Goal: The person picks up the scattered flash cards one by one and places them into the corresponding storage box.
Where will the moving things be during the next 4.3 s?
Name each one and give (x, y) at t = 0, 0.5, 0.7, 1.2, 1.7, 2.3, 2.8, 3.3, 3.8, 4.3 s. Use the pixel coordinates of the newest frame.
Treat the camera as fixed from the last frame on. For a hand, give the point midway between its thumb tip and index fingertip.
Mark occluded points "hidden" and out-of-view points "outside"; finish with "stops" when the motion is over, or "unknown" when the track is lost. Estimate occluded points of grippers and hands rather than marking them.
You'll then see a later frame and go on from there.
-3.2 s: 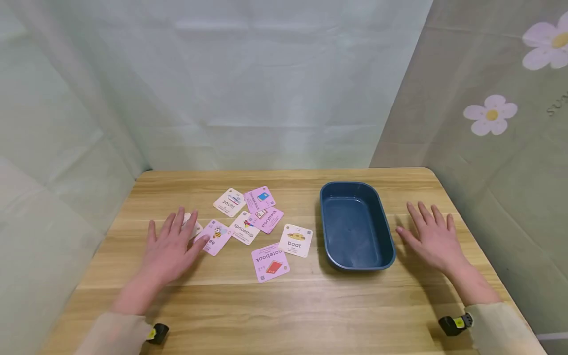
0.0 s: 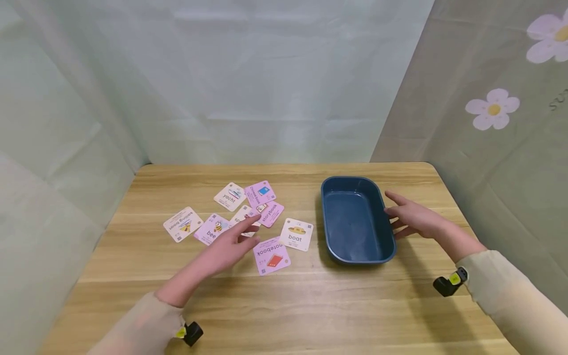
left hand: (251, 227) (254, 224) (256, 222) (262, 218) (265, 217) (272, 229) (277, 232) stops

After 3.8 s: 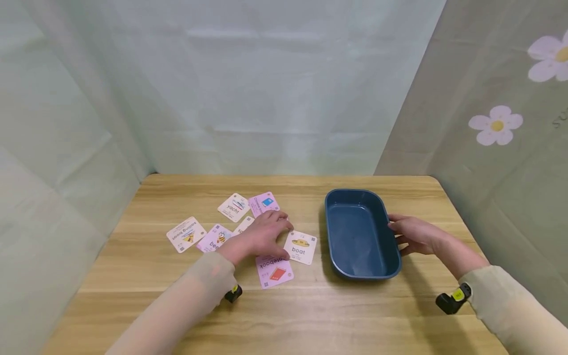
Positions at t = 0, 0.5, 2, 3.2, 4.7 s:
white boat flash card: (300, 247) (300, 247) (299, 243) (299, 235) (316, 218)
left hand: (282, 244) (283, 243) (281, 240) (278, 227) (292, 210)

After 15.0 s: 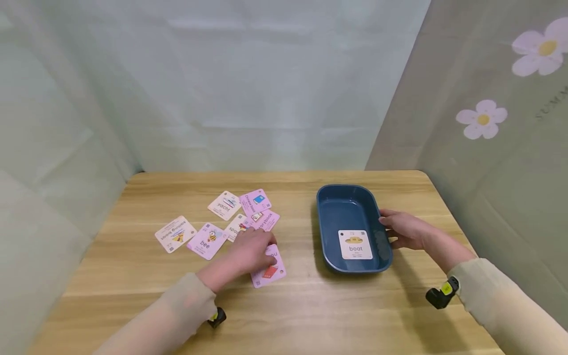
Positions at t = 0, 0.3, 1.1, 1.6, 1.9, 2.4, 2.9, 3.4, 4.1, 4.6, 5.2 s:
pink notebook flash card: (268, 266) (266, 266) (263, 264) (262, 266) (261, 261) (263, 255) (267, 251) (269, 242) (279, 234) (291, 230) (310, 226)
left hand: (265, 255) (264, 253) (261, 247) (259, 249) (259, 245) (258, 238) (259, 233) (260, 224) (271, 218) (283, 213) (304, 209)

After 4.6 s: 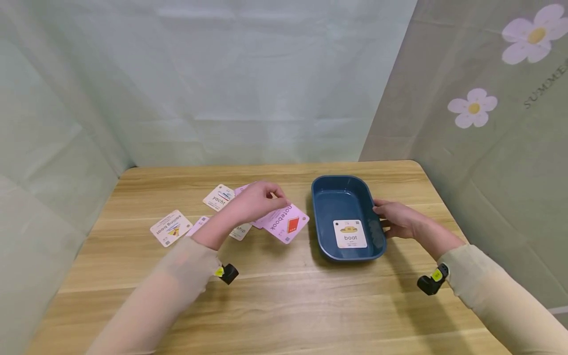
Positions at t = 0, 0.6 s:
pink notebook flash card: (286, 222) (305, 217)
left hand: (278, 205) (298, 201)

